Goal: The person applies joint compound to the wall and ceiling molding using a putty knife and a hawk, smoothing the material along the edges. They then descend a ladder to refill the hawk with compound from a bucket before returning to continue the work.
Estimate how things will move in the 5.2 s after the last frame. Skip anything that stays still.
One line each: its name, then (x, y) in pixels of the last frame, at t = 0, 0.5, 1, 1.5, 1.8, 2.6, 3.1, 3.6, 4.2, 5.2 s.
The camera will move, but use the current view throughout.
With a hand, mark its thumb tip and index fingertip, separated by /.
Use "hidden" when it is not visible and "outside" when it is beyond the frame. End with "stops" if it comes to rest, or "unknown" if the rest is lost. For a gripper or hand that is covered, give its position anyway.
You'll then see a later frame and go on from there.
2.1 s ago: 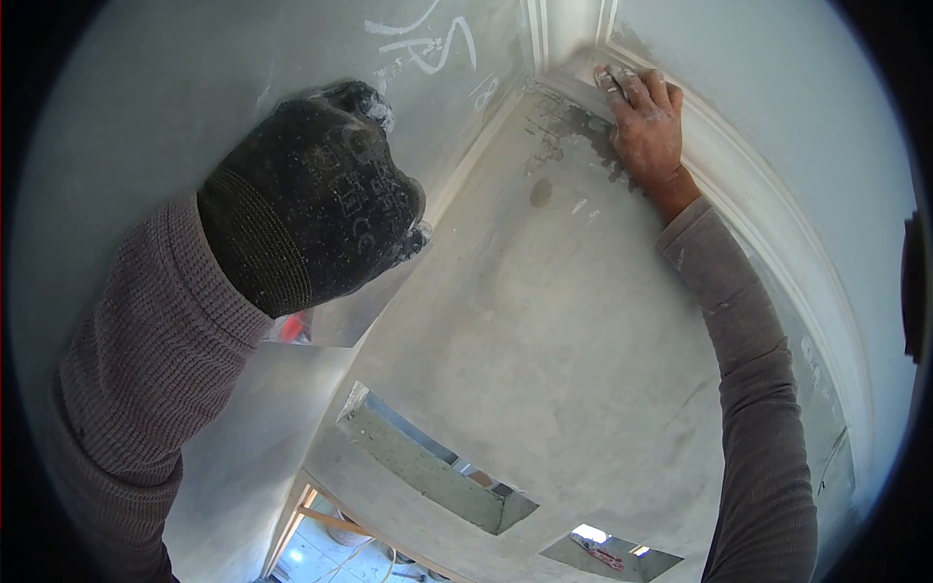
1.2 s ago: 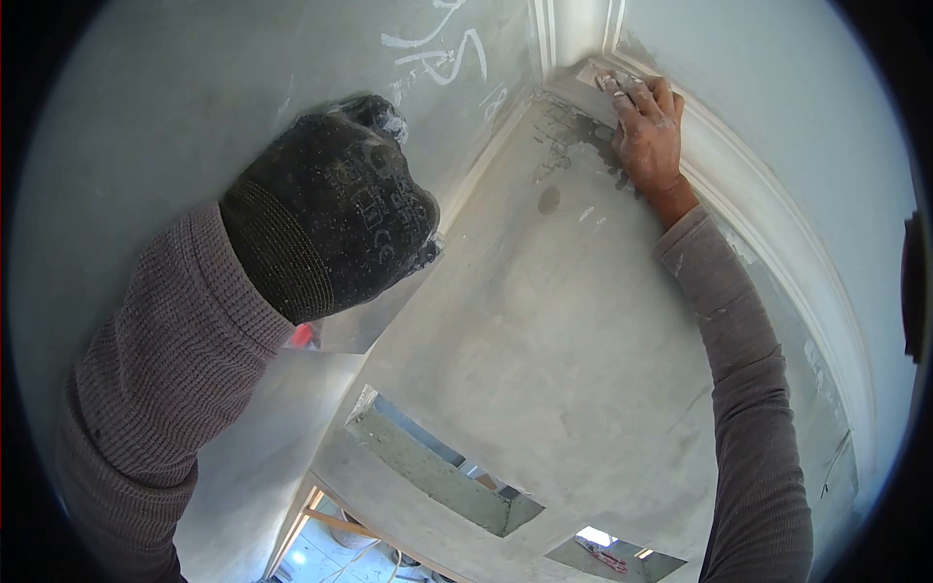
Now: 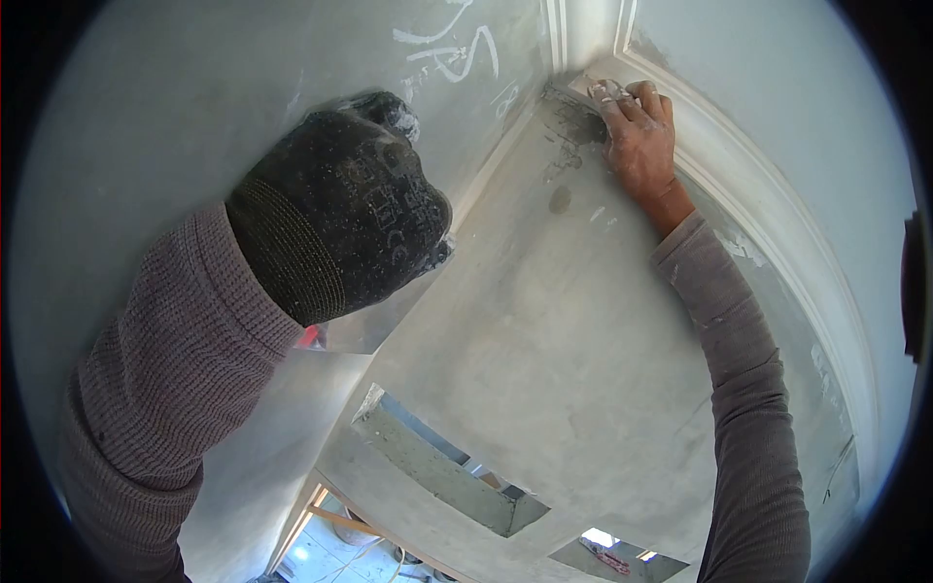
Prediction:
wide metal plastering blade: (370, 302) (369, 303) (378, 305) (376, 307) (375, 308) (369, 308) (415, 386) outside outside outside
small metal putty knife: (590, 90) (571, 95) (611, 91) (578, 92) (575, 90) (646, 112) outside outside outside outside
left hand: (407, 248)/(395, 223) (408, 240)/(398, 220) (410, 233)/(397, 220) (408, 232)/(390, 221) (408, 230)/(391, 223) (426, 254)/(406, 231) (411, 317)/(408, 294) outside outside outside
right hand: (612, 119)/(600, 85) (608, 125)/(592, 92) (631, 101)/(627, 88) (606, 123)/(586, 96) (603, 121)/(580, 91) (648, 137)/(628, 104) outside outside outside outside

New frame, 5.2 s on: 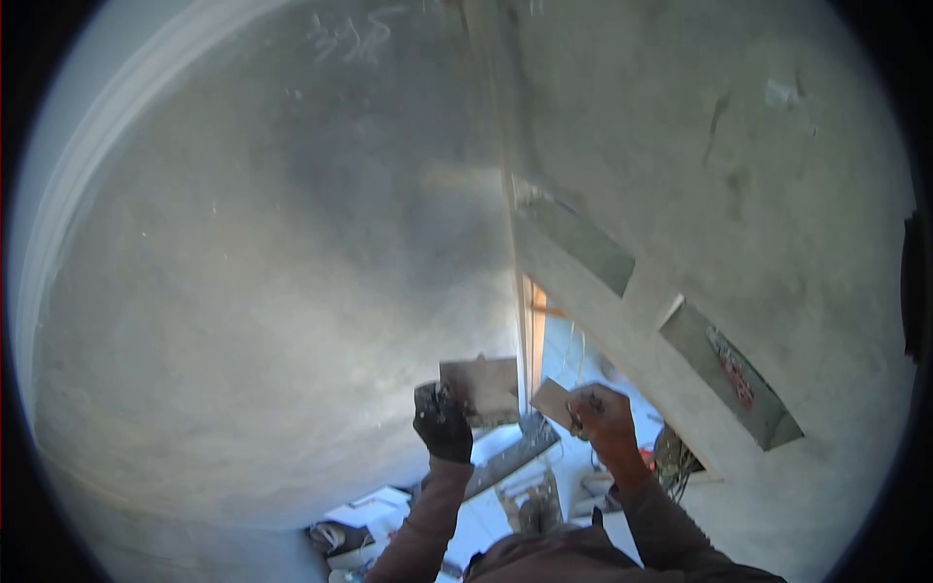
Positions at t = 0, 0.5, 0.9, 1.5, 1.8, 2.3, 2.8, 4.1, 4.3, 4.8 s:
wide metal plastering blade: (480, 391) (516, 429) (488, 437) (462, 347) (364, 158) (359, 151) stops
small metal putty knife: (557, 404) (524, 404) (528, 375) (609, 339) (605, 80) outside outside outside outside outside
left hand: (447, 391)/(449, 391) (484, 413)/(486, 417) (470, 441)/(475, 441) (452, 326)/(444, 333) (367, 131)/(352, 136) (355, 128)/(344, 119) (354, 125)/(343, 119) stops
right hand: (572, 402)/(569, 402) (543, 398)/(544, 400) (536, 388)/(536, 381) (621, 344)/(620, 344) (632, 84)/(646, 91) outside outside outside outside outside

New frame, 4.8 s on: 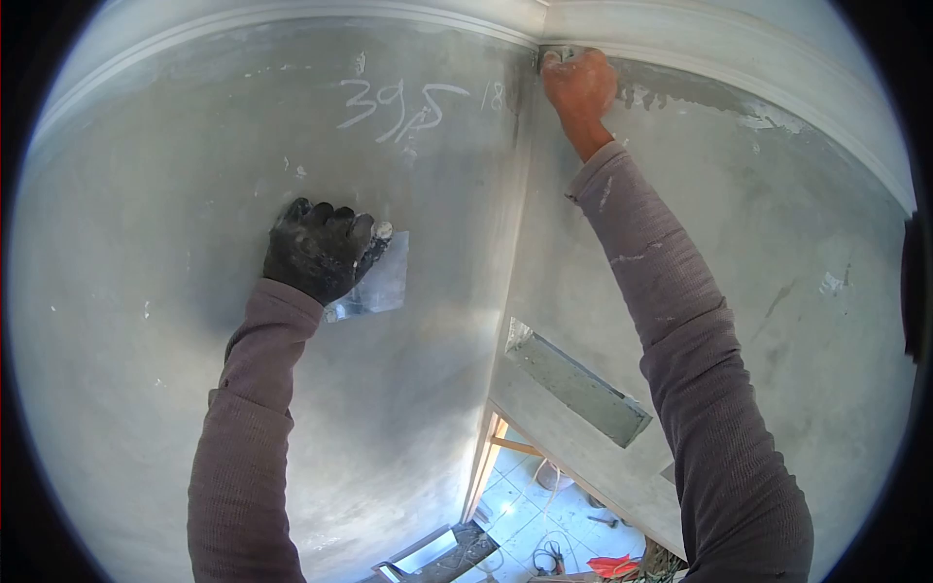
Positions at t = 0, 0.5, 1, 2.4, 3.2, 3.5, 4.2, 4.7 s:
wide metal plastering blade: (370, 275) (369, 274) (366, 280) (370, 281) (372, 278) (369, 274) (390, 274) (391, 273)
small metal putty knife: (561, 57) (576, 63) (551, 60) (539, 55) (557, 57) (537, 129) (495, 79) (503, 63)
right hand: (552, 58)/(571, 69) (571, 57)/(586, 63) (578, 57)/(564, 42) (568, 59)/(547, 48) (575, 70)/(573, 53) (546, 123)/(542, 120) (511, 83)/(506, 99) (521, 67)/(518, 84)

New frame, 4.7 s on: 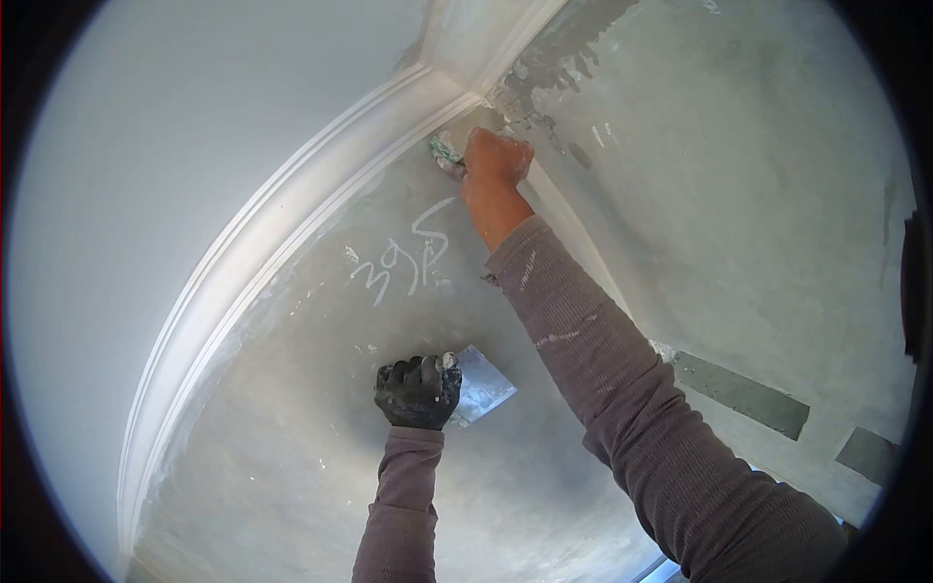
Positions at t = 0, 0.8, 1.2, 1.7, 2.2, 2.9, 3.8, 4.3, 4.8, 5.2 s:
small metal putty knife: (464, 138) (464, 138) (464, 138) (488, 134) (498, 103) (492, 107) (458, 145) (447, 130) (448, 126) (452, 116)
right hand: (477, 129)/(495, 140) (475, 129)/(485, 143) (474, 126)/(477, 142) (500, 141)/(513, 134) (505, 129)/(514, 108) (501, 127)/(503, 107) (468, 140)/(473, 138) (461, 122)/(465, 123) (467, 120)/(475, 121) (473, 107)/(478, 103)

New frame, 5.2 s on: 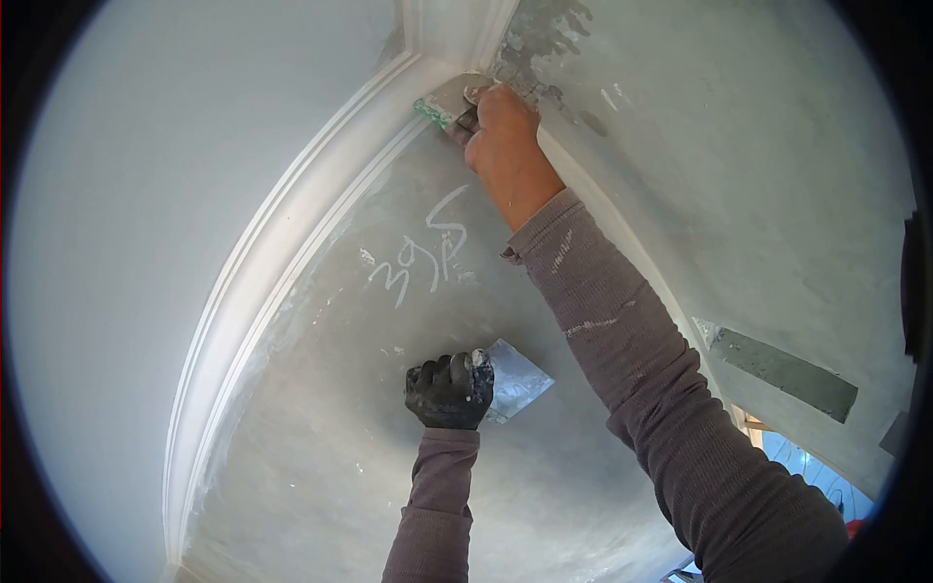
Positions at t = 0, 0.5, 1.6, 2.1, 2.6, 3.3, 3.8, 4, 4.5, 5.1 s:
wide metal plastering blade: (513, 380) (513, 380) (509, 379) (510, 378) (511, 379) (503, 382) (501, 385) (504, 383) (714, 578) (661, 431)
small metal putty knife: (452, 101) (454, 118) (492, 101) (491, 94) (463, 99) (449, 61) (569, 275) (692, 490) outside hidden
left hand: (474, 353)/(463, 356) (474, 352)/(463, 356) (473, 354)/(460, 354) (473, 355)/(461, 357) (474, 353)/(461, 358) (474, 353)/(461, 369) (474, 353)/(460, 365) (481, 360)/(468, 363) (704, 544)/(715, 540) (612, 418)/(600, 405)
right hand: (471, 87)/(477, 83) (468, 108)/(477, 105) (502, 113)/(510, 95) (492, 111)/(494, 83) (470, 122)/(462, 102) (463, 65)/(474, 53) (580, 270)/(608, 276) (699, 481)/(696, 474) outside unknown

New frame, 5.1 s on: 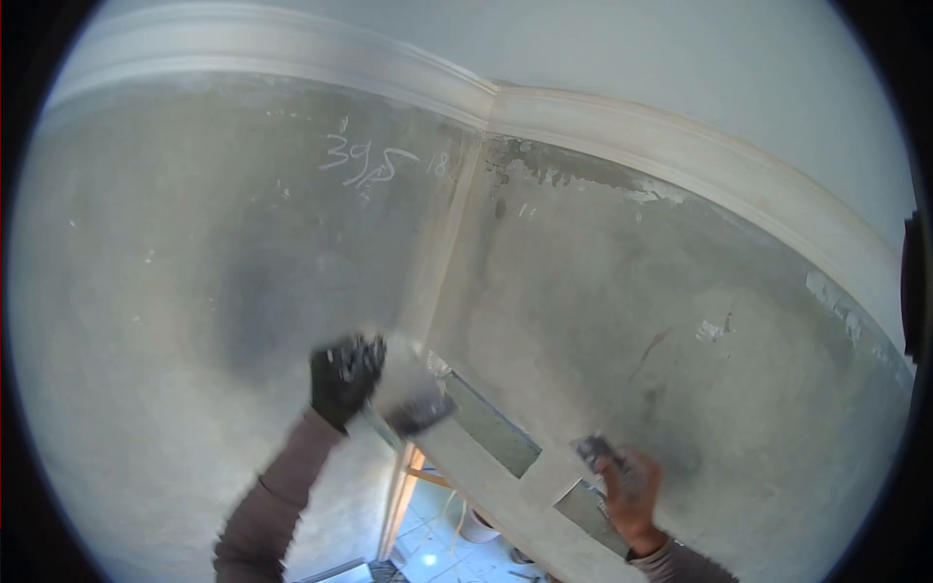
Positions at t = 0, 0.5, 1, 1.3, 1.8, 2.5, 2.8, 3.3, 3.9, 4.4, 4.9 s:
wide metal plastering blade: (404, 391) (367, 266) (364, 277) (354, 283) (360, 283) (358, 283) (353, 283) (361, 286) (361, 284) (366, 280) (368, 278)
small metal putty knife: (598, 455) (511, 117) (496, 111) (498, 116) (501, 116) (494, 107) (489, 123) (481, 101) (489, 128) (466, 115) (474, 112)
left hand: (373, 362)/(372, 346) (375, 243)/(371, 227) (375, 252)/(367, 237) (373, 252)/(362, 240) (375, 254)/(366, 242) (373, 260)/(363, 250) (373, 257)/(362, 250) (374, 258)/(365, 249) (373, 262)/(365, 251) (376, 257)/(364, 248) (379, 250)/(354, 256)
right hand: (600, 464)/(605, 460) (533, 127)/(518, 117) (509, 114)/(499, 108) (510, 115)/(498, 107) (510, 112)/(503, 105) (506, 116)/(494, 106) (501, 125)/(489, 117) (492, 109)/(491, 105) (485, 136)/(492, 125) (448, 129)/(482, 114) (458, 122)/(491, 106)

